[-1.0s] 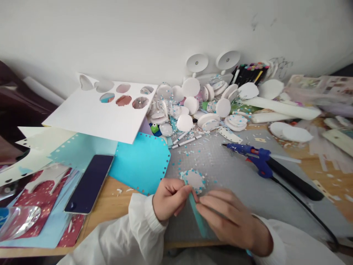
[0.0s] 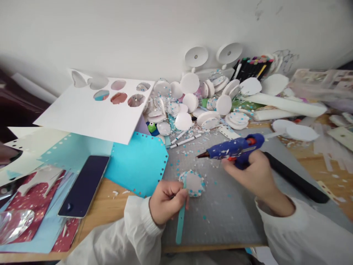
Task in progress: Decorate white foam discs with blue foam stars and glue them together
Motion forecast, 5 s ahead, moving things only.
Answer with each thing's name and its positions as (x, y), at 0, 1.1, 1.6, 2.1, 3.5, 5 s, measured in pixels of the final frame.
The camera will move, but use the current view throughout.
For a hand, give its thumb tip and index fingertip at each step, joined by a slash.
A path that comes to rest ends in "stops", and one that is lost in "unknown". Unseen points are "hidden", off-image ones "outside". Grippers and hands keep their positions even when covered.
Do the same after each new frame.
teal tweezers: (181, 217) (182, 215) (181, 213) (182, 217) (250, 193) (238, 180)
blue hot glue gun: (236, 149) (230, 166) (229, 166) (239, 154) (241, 148) (241, 148)
left hand: (190, 188)/(185, 211) (193, 196)/(174, 210) (194, 195)/(173, 210) (196, 195)/(183, 218) (207, 193)/(204, 183) (207, 200)/(199, 174)
right hand: (226, 159)/(234, 165) (220, 172)/(220, 168) (219, 172)/(220, 170) (224, 159)/(232, 158) (230, 182)/(244, 195) (225, 175)/(232, 179)

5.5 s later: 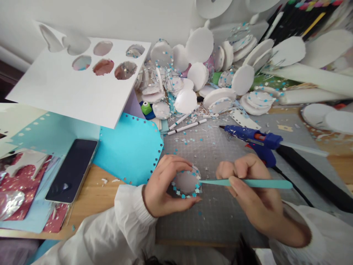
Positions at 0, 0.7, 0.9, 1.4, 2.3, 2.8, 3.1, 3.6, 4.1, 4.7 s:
teal tweezers: (248, 183) (247, 185) (247, 186) (249, 191) (244, 182) (240, 178) (244, 172) (262, 188) (236, 180) (230, 185)
white foam disc with blue and white stars: (186, 182) (186, 181) (186, 181) (186, 182) (186, 185) (184, 186) (183, 183) (183, 176) (183, 179) (189, 172)
left hand: (204, 203)/(197, 173) (203, 202)/(196, 173) (203, 202)/(197, 173) (203, 202)/(196, 173) (204, 211)/(197, 176) (204, 211)/(196, 176) (197, 201)/(194, 173) (190, 191)/(193, 165) (195, 190)/(190, 171) (198, 191)/(188, 160)
right hand: (231, 175)/(238, 181) (230, 176)/(239, 185) (230, 178)/(238, 185) (230, 182)/(237, 188) (229, 175)/(235, 181) (226, 172)/(235, 178) (234, 163)/(243, 171) (257, 152)/(258, 186) (210, 161)/(208, 169) (203, 177)/(204, 185)

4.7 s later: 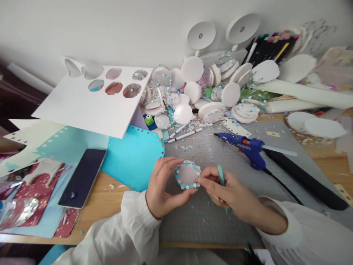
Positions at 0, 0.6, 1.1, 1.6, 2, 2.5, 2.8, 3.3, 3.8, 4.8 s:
teal tweezers: (223, 184) (220, 185) (220, 186) (223, 184) (223, 184) (229, 203) (230, 203) (225, 194) (223, 186) (224, 189)
white foam disc with blue and white stars: (188, 175) (186, 176) (185, 179) (189, 176) (189, 175) (192, 188) (192, 189) (191, 187) (189, 177) (187, 180)
left hand: (196, 191)/(186, 163) (193, 189)/(185, 165) (192, 187)/(185, 167) (196, 202)/(184, 162) (172, 179)/(176, 186) (189, 185)/(194, 181) (187, 184)/(195, 182) (184, 186)/(195, 186) (190, 188)/(193, 183) (197, 195)/(191, 166)
right hand: (199, 177)/(201, 186) (197, 181)/(200, 189) (197, 185)/(201, 192) (201, 176)/(205, 183) (198, 176)/(203, 183) (200, 179)/(210, 187) (200, 179)/(212, 188) (198, 180)/(203, 187) (196, 181)/(200, 191) (199, 182)/(201, 188)

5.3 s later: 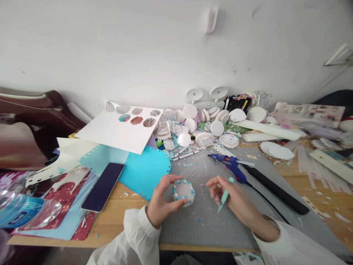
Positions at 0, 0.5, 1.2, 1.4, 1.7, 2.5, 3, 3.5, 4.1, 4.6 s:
teal tweezers: (226, 194) (248, 178) hidden hidden hidden hidden hidden (307, 130) (224, 188) (246, 214)
blue hot glue gun: (227, 163) (229, 163) (251, 161) (259, 160) (269, 159) stops
large white disc with blue back: (270, 148) (270, 148) (270, 148) (270, 148) (270, 148) (270, 148) (269, 148) (271, 137) (198, 176) (200, 200)
large plain white foam disc: (282, 152) (282, 152) (282, 152) (282, 152) (282, 152) (259, 146) (246, 142) stops
left hand: (189, 200)/(183, 180) (189, 205)/(185, 184) (189, 205)/(183, 182) (189, 206)/(184, 182) (189, 205)/(184, 182) (189, 203)/(184, 182) (189, 205)/(185, 183) (190, 204)/(185, 183) (185, 193)/(179, 173) (173, 202)/(183, 201)
right hand: (218, 177)/(210, 187) (238, 176)/(242, 169) unknown

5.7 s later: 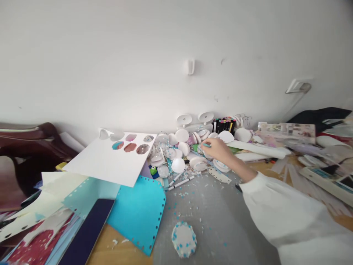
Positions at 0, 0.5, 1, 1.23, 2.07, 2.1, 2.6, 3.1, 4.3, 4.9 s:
teal tweezers: (207, 144) (196, 140) (209, 139) (207, 215) (214, 237) (212, 233) (198, 135) (202, 127) hidden (225, 203)
layered foam disc with pale blue star rim: (184, 149) (186, 144) (187, 139) (174, 193) (182, 200) (181, 198) hidden hidden hidden hidden
thick white foam disc sandwich: hidden hidden hidden hidden hidden hidden hidden (195, 132) (183, 247) outside
right hand: (203, 145)/(202, 147) (191, 141)/(193, 139) (198, 141)/(198, 139) (197, 201)/(186, 202) (209, 225)/(195, 218) (208, 223)/(194, 215) (192, 135)/(192, 132) (198, 129)/(201, 128) (215, 204)/(214, 194) outside/(197, 253)

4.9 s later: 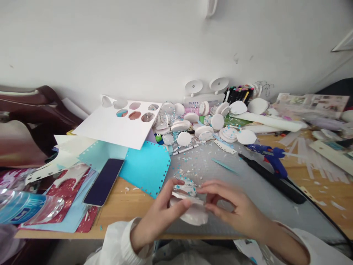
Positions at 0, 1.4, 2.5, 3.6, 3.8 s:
thick white foam disc sandwich: (190, 208) (191, 172) (192, 171) (180, 179) (180, 171)
black utility knife: (274, 180) (274, 180) (274, 180) (274, 180) (264, 181)
left hand: (188, 200)/(185, 185) (200, 190)/(185, 156) (202, 191)/(188, 156) (189, 196)/(173, 163) (189, 185)/(177, 161)
right hand: (206, 205)/(196, 195) (201, 176)/(192, 166) (199, 177)/(194, 168) (281, 191)/(271, 184) (268, 192)/(257, 190)

